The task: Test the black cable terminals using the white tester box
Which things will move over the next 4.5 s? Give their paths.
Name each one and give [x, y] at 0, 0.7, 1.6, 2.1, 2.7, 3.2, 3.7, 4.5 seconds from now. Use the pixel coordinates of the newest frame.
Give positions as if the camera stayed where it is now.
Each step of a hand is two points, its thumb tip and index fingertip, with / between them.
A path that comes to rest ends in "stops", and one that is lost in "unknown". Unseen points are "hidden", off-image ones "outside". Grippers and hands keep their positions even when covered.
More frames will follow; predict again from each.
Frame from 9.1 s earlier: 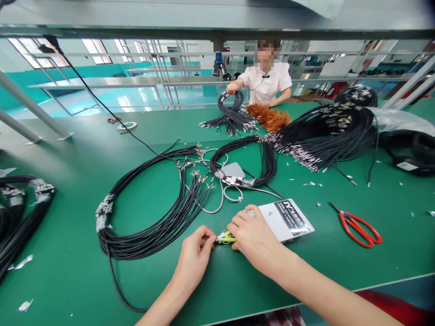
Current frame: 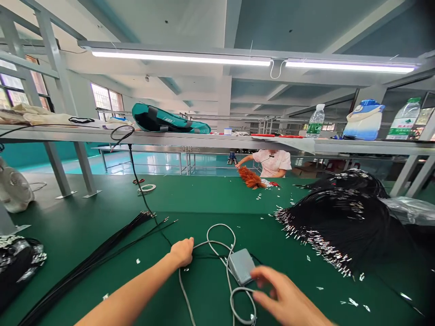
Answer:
grey foot pedal with cord: [242, 266] [245, 279] [292, 281] [291, 252] [281, 269] [271, 259] [281, 263] [271, 279]
thin black power cord: [170, 243] [210, 237] [234, 204] [231, 204] [226, 211] [230, 212] [228, 214] [199, 239]
left hand: [194, 256]/[194, 247] [203, 238]/[205, 232] [211, 255]/[200, 241] unknown
right hand: [250, 285]/[244, 268] [210, 241]/[212, 242] [275, 215]/[272, 213] [277, 206]/[271, 204] [265, 213]/[265, 212] [270, 214]/[267, 211] [272, 219]/[269, 222] [235, 235]/[234, 245]

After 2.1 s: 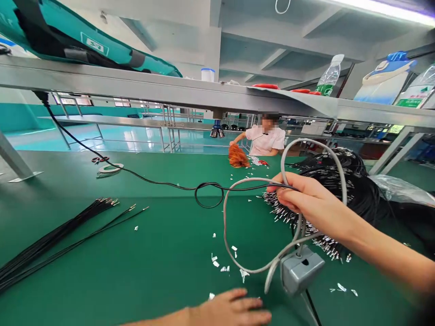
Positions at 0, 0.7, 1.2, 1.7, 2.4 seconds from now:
grey foot pedal with cord: [301, 270] [281, 289] [264, 265] [280, 279] [265, 304]
thin black power cord: [209, 194] [203, 203] [210, 202] [206, 206] [156, 252]
right hand: [278, 196]/[269, 193] [260, 206]/[259, 202] [265, 204]/[260, 198] [268, 213]/[264, 215] [215, 236]/[213, 254]

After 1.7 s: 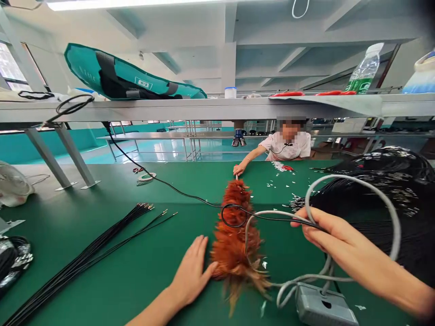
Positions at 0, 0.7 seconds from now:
grey foot pedal with cord: [324, 306] outside
thin black power cord: [234, 216] [191, 257]
left hand: [213, 262]/[207, 240] [207, 275]/[201, 291]
right hand: [303, 228]/[297, 230] [245, 248]/[244, 265]

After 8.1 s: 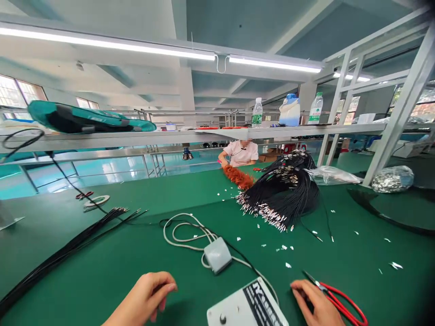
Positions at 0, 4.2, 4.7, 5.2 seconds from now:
right hand: [293, 288]/[290, 286] [260, 231]/[254, 227] [266, 239]/[262, 238] outside

